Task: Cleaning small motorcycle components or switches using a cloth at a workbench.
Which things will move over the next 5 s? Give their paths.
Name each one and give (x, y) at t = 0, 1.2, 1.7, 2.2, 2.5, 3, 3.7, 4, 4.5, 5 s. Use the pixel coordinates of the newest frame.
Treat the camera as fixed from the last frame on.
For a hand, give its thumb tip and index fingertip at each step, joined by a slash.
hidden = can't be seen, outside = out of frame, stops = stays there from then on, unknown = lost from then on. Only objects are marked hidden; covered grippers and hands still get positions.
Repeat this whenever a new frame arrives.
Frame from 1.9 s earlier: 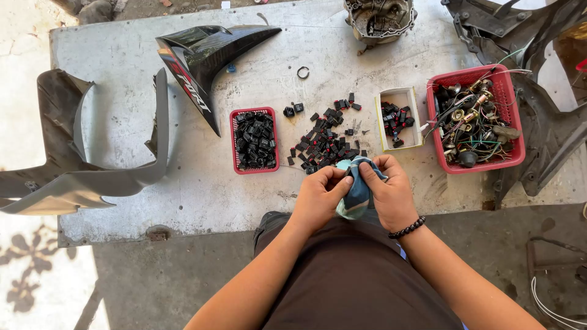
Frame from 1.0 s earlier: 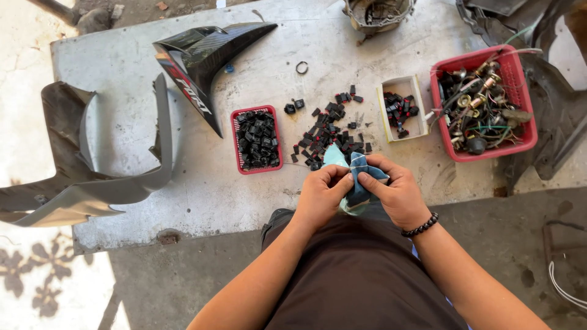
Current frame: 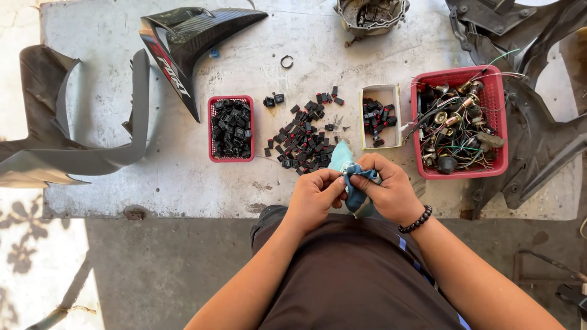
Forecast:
small black switch: hidden (325, 174) (326, 177) (324, 177) (329, 174) (336, 153) (335, 140) hidden hidden hidden
small square black switch: (329, 127) (329, 127) (329, 127) (329, 127) (329, 127) (329, 127) (329, 127) (329, 127) (324, 135) (333, 141)
left hand: (343, 180)/(348, 181) (330, 182)/(324, 171) (329, 185)/(328, 173) (327, 183)/(325, 172) (326, 180)/(325, 172) (333, 151)/(330, 141) (339, 139)/(341, 138) (324, 131)/(320, 129) (325, 136)/(322, 135) (332, 147)/(334, 149)
right hand: (347, 175)/(358, 178) (341, 158)/(342, 166) (338, 162)/(330, 177) (337, 165)/(337, 167) (350, 164)/(341, 164) (338, 157)/(338, 157) (353, 130)/(351, 134) (331, 133)/(334, 133) (330, 137)/(331, 139) (337, 139)/(332, 139)

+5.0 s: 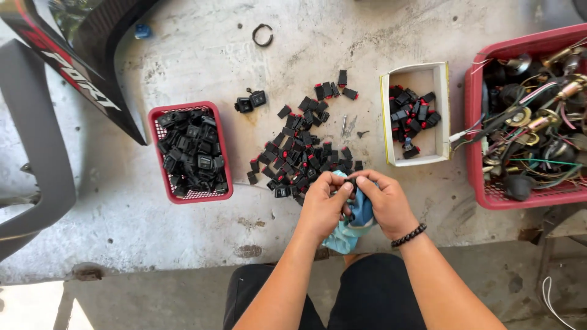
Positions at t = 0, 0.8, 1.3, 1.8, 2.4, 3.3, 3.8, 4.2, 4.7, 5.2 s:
small square black switch: (349, 182) hidden hidden hidden (381, 309) outside (380, 325) (380, 329) outside outside
left hand: (347, 187)/(349, 185) (351, 292)/(352, 290) (363, 304)/(359, 299) (364, 310)/(363, 310) (363, 310)/(365, 302) outside (359, 323)/(365, 311) (348, 296)/(355, 304) (357, 307)/(355, 322) (357, 326)/outside
right hand: (356, 178)/(347, 179) (362, 314)/(356, 313) (377, 303)/(362, 318) (381, 322)/outside (473, 308)/(413, 302) (408, 311)/(390, 303) (406, 298)/(384, 289) outside/(371, 301) (393, 299)/(373, 282) outside/(373, 322)

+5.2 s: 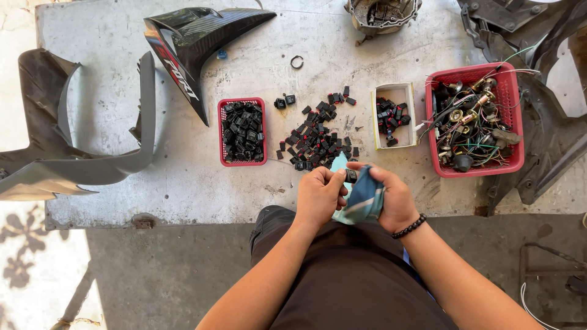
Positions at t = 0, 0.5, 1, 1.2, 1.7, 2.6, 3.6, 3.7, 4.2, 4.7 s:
small square black switch: (351, 176) (352, 182) (351, 179) (350, 178) (349, 176) (340, 150) hidden hidden hidden hidden
black switch with red button: hidden hidden hidden hidden hidden (333, 112) (327, 133) (327, 130) (331, 144) (342, 170)
left hand: (341, 173)/(342, 187) (341, 183)/(339, 196) (342, 185)/(343, 197) (340, 183)/(341, 195) (338, 176)/(339, 188) (334, 147)/(334, 150) (325, 142)/(325, 138) (324, 140)/(324, 135) (334, 160)/(329, 150) (349, 183)/(340, 176)
right hand: (369, 171)/(348, 161) (352, 187)/(343, 183) (349, 193)/(343, 185) (350, 191)/(341, 178) (356, 175)/(346, 167) (347, 155)/(341, 154) (328, 144)/(330, 143) (328, 142)/(329, 139) (339, 155)/(336, 152) (360, 160)/(343, 160)

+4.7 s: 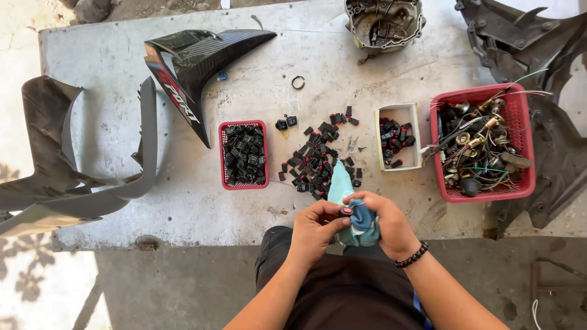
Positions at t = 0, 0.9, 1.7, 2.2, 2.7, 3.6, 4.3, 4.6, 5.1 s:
black switch with red button: (347, 211) hidden hidden hidden (353, 226) (354, 236) (362, 224) (355, 233) (352, 223)
left hand: (354, 221)/(345, 212) (359, 232)/(354, 225) (353, 234)/(348, 229) (349, 231)/(349, 222) (354, 231)/(352, 223) (362, 244)/(355, 226) (359, 232)/(355, 220) (355, 235)/(352, 229) (354, 226)/(349, 218)
right hand: (365, 199)/(348, 198) (362, 220)/(346, 210) (357, 230)/(352, 231) (357, 233)/(361, 229) (368, 215)/(361, 222) (366, 221)/(362, 221) (404, 196)/(382, 220) (382, 199)/(369, 208) (367, 217)/(360, 210)

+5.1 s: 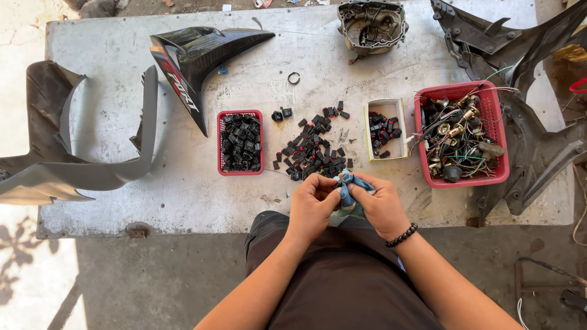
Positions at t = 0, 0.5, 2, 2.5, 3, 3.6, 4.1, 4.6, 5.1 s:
black switch with red button: (338, 184) hidden (338, 178) (333, 153) hidden hidden hidden hidden hidden
black switch with red button: hidden hidden hidden (329, 135) (329, 135) (332, 146) (326, 148) (322, 170) (327, 175)
left hand: (340, 190)/(336, 184) (342, 199)/(341, 197) (334, 183)/(333, 185) (325, 149)/(327, 148) (327, 151)/(327, 149) (334, 159)/(334, 155) (329, 167)/(323, 150) (321, 181)/(314, 164) (327, 184)/(326, 170)
right hand: (352, 182)/(346, 176) (352, 198)/(342, 194) (360, 166)/(348, 175) (339, 160)/(334, 163) (361, 145)/(353, 146) (338, 158)/(338, 158) (337, 157)/(325, 162) (333, 170)/(322, 184) (347, 168)/(351, 158)

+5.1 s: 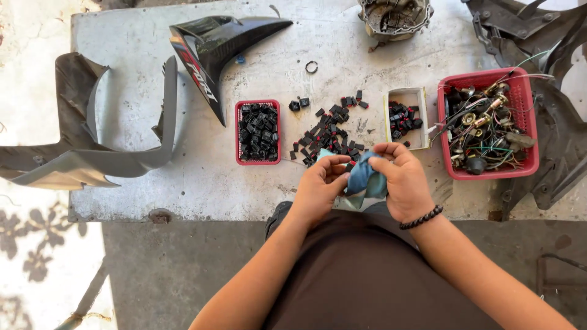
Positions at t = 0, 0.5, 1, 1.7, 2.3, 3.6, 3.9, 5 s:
left hand: (348, 176)/(348, 160) (359, 182)/(360, 178) (363, 185)/(363, 177) (367, 201)/(365, 194) (357, 174)/(356, 174) (363, 155)/(364, 155) (366, 159)/(366, 156) (368, 161)/(370, 157)
right hand: (371, 160)/(375, 149) (362, 179)/(359, 167) (377, 170)/(372, 173) (371, 203)/(374, 186) (362, 175)/(359, 159) (369, 153)/(376, 151) (374, 153)/(380, 152) (374, 155)/(383, 153)

